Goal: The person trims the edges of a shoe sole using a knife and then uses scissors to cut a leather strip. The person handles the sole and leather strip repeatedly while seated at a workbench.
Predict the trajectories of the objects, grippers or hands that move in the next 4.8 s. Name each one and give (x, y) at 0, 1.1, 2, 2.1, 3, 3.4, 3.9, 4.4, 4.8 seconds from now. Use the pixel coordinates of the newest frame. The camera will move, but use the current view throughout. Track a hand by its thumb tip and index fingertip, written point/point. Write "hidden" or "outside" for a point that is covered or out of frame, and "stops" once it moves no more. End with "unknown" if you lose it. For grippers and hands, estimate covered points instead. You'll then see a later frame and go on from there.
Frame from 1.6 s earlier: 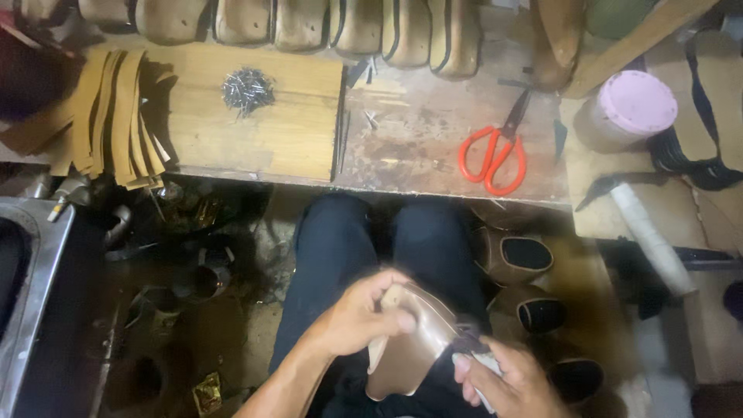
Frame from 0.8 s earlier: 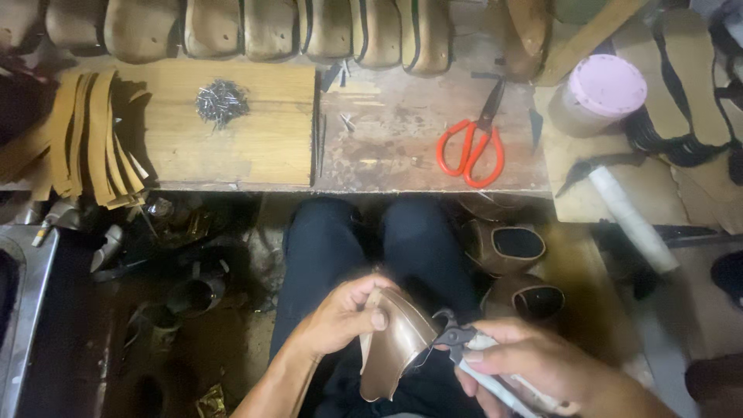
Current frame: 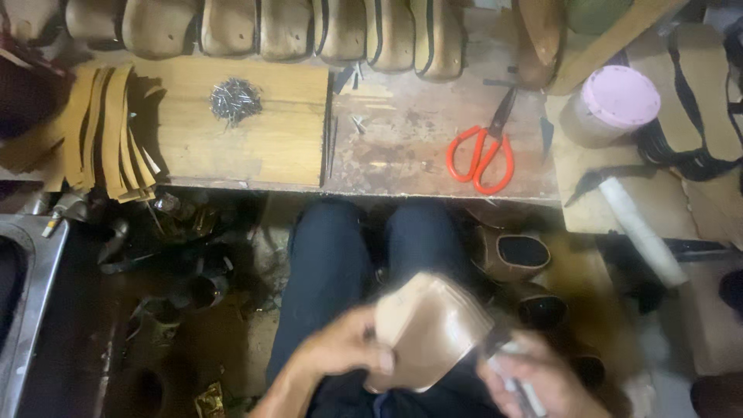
shoe last with brown leather upper: (427, 332) outside outside outside (399, 251) (385, 257) (389, 250) (399, 249) (403, 248)
white-handled lasting pincers: (509, 362) (440, 279) (442, 281) (438, 284) (397, 310) (386, 303) (379, 298) (404, 289) (432, 274)
left hand: (396, 362)/(412, 303) outside outside outside (355, 298)/(359, 259) (339, 291)/(350, 260) (350, 281)/(362, 254) (382, 276)/(392, 242) (378, 270)/(398, 227)
right hand: (498, 360)/(485, 369) (420, 279)/(418, 277) (432, 281)/(428, 274) (431, 286)/(428, 280) (398, 323)/(396, 310) (389, 312)/(377, 281) (403, 321)/(394, 285) (418, 306)/(412, 277) (431, 292)/(422, 265)

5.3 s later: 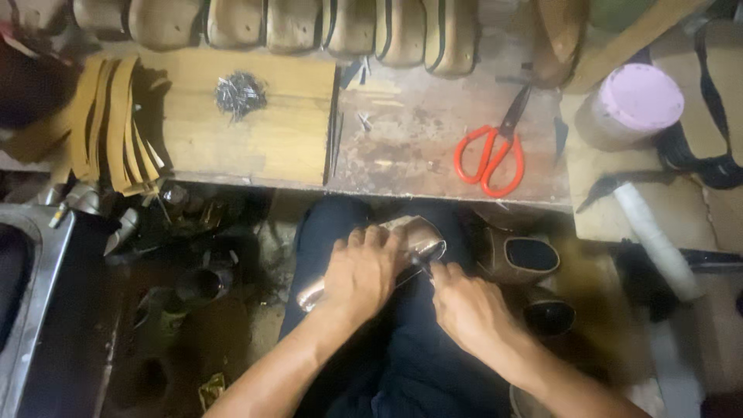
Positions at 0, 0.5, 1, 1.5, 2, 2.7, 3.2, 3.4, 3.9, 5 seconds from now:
shoe last with brown leather upper: (401, 250) (403, 251) (403, 247) (384, 260) (386, 256) (391, 256) (387, 252) (388, 252) (388, 251) (387, 272)
white-handled lasting pincers: (430, 274) (429, 271) (445, 279) (378, 325) (374, 309) (422, 320) (385, 296) (397, 335) (390, 300) (428, 335)
left hand: (392, 259)/(396, 224) (380, 277)/(397, 219) (390, 274)/(399, 217) (337, 302)/(342, 260) (352, 279)/(357, 248) (353, 295)/(364, 243) (344, 296)/(356, 236) (347, 300)/(356, 239) (343, 299)/(356, 237) (360, 303)/(343, 274)
right hand: (442, 290)/(439, 267) (429, 284)/(439, 282) (428, 279)/(435, 273) (381, 340)/(369, 327) (382, 324)/(382, 313) (408, 313)/(413, 301) (388, 309)/(399, 305) (378, 318)/(387, 303) (384, 307)/(399, 307) (426, 346)/(416, 329)

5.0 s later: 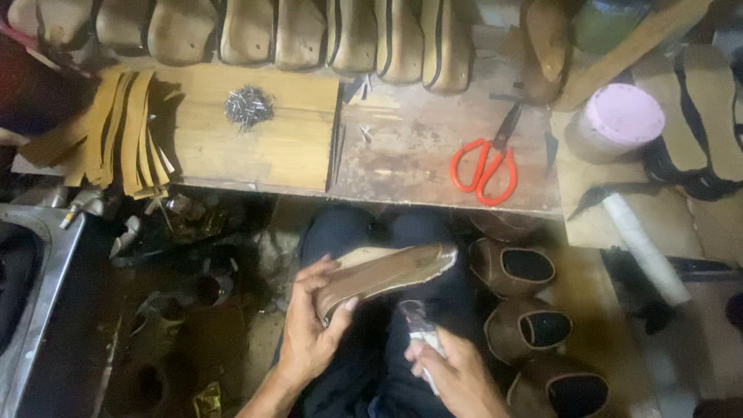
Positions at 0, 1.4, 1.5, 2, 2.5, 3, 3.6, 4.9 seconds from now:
shoe last with brown leather upper: (383, 273) (393, 277) (397, 279) (408, 273) (411, 272) (414, 269) (413, 268) (385, 283)
white-handled lasting pincers: (423, 338) (401, 337) (408, 330) (415, 313) (427, 312) (456, 320) (437, 299) (376, 343)
left hand: (358, 302)/(341, 273) (367, 304)/(377, 266) (366, 309)/(379, 269) (388, 288)/(396, 253) (396, 290)/(404, 253) (392, 282)/(408, 243) (390, 278)/(410, 234) (334, 329)/(342, 298)
right hand: (421, 348)/(411, 332) (395, 345)/(383, 334) (409, 339)/(396, 321) (408, 319)/(409, 315) (425, 320)/(427, 317) (451, 326)/(450, 313) (430, 304)/(435, 306) (375, 357)/(371, 323)

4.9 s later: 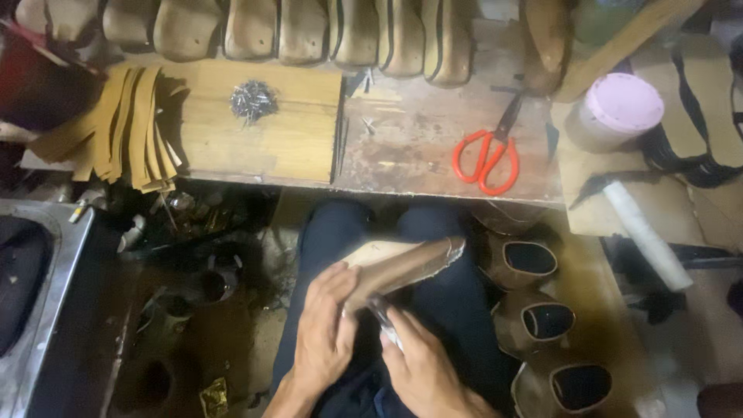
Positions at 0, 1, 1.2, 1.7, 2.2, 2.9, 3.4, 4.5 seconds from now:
shoe last with brown leather upper: (395, 266) (384, 250) (386, 250) (386, 253) (409, 329) (439, 354) (439, 370) outside
white-handled lasting pincers: (387, 325) (389, 283) (421, 295) (440, 278) (465, 325) (488, 329) (488, 351) (446, 295)
left hand: (345, 312)/(353, 280) (329, 273)/(338, 267) (330, 274)/(339, 265) (328, 272)/(340, 264) (393, 295)/(389, 246) (441, 265)/(452, 280) (445, 282)/(452, 293) outside
right hand: (386, 339)/(381, 306) (390, 295)/(400, 294) (398, 288)/(403, 279) (433, 285)/(439, 290) (462, 329)/(447, 328) (487, 352)/(472, 342) (494, 366)/(499, 368) (431, 291)/(438, 284)

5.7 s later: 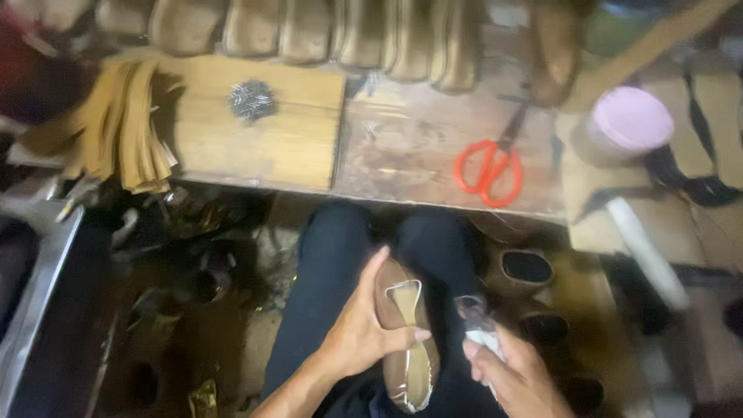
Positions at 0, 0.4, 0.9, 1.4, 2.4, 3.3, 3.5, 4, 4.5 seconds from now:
shoe last with brown leather upper: (405, 333) (423, 369) (433, 392) (429, 388) (434, 358) (433, 366) (427, 358) (430, 370) (433, 386)
white-handled lasting pincers: (481, 334) (459, 371) (471, 379) (447, 363) (472, 329) (471, 331) (460, 329) (461, 333) (470, 348)
left hand: (418, 337)/(374, 251) (420, 291)/(435, 303) (436, 310)/(447, 326) (428, 297)/(439, 314) (454, 328)/(452, 259) (447, 319)/(452, 270) (444, 311)/(449, 275) (443, 318)/(451, 282) (443, 337)/(452, 292)
right hand: (468, 347)/(461, 318) (462, 388)/(443, 359) (477, 400)/(477, 393) (446, 376)/(448, 362) (480, 356)/(468, 312) (485, 358)/(478, 305) (458, 348)/(467, 299) (463, 360)/(471, 307) (474, 372)/(473, 324)

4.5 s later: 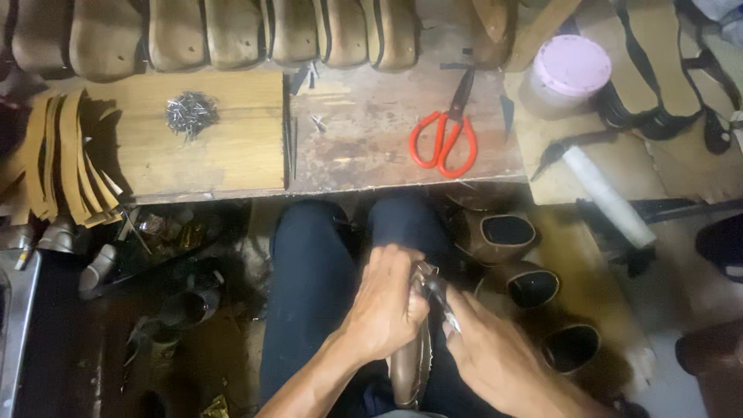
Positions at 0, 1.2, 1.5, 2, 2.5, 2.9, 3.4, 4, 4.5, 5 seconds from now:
shoe last with brown leather upper: (410, 348) (404, 353) (398, 340) (398, 324) (337, 267) (325, 266) (331, 261) (336, 260) (322, 264) (348, 242)
white-handled lasting pincers: (445, 308) (427, 317) (425, 306) (472, 341) (383, 290) (360, 281) (350, 290) (346, 306) (385, 355) (403, 355)
left hand: (413, 300)/(417, 257) (393, 304)/(405, 271) (380, 268)/(398, 256) (372, 246)/(391, 259) (324, 261)/(329, 242) (324, 272)/(317, 240) (317, 271)/(310, 242) (318, 282)/(318, 251) (268, 277)/(280, 250) (313, 275)/(299, 229)
right hand: (451, 329)/(445, 284) (432, 336)/(433, 309) (430, 326)/(433, 309) (430, 328)/(441, 306) (386, 306)/(383, 305) (378, 300)/(363, 257) (357, 308)/(352, 285) (356, 324)/(352, 284) (395, 369)/(376, 325) (521, 203)/(534, 178)

